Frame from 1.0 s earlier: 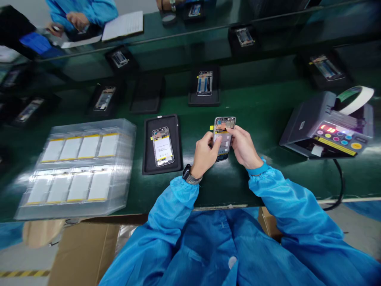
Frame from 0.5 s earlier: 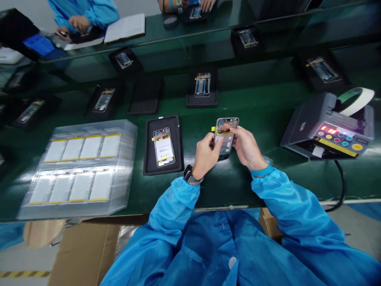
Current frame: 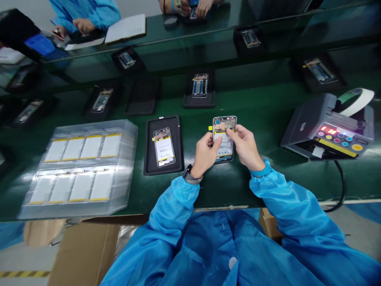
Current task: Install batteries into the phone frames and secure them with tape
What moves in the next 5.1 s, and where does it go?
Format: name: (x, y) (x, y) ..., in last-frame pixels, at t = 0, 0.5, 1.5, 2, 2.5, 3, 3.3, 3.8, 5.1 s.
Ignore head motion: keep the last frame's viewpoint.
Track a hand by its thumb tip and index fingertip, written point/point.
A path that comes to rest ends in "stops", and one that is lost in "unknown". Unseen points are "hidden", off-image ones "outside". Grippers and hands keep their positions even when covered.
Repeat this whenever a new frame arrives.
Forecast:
left hand: (225, 137)/(219, 142) (217, 132)/(216, 142) stops
right hand: (226, 129)/(226, 130) (223, 131)/(222, 136) (223, 134)/(221, 132) (224, 135)/(222, 129) (224, 137)/(223, 128) (226, 132)/(223, 130) stops

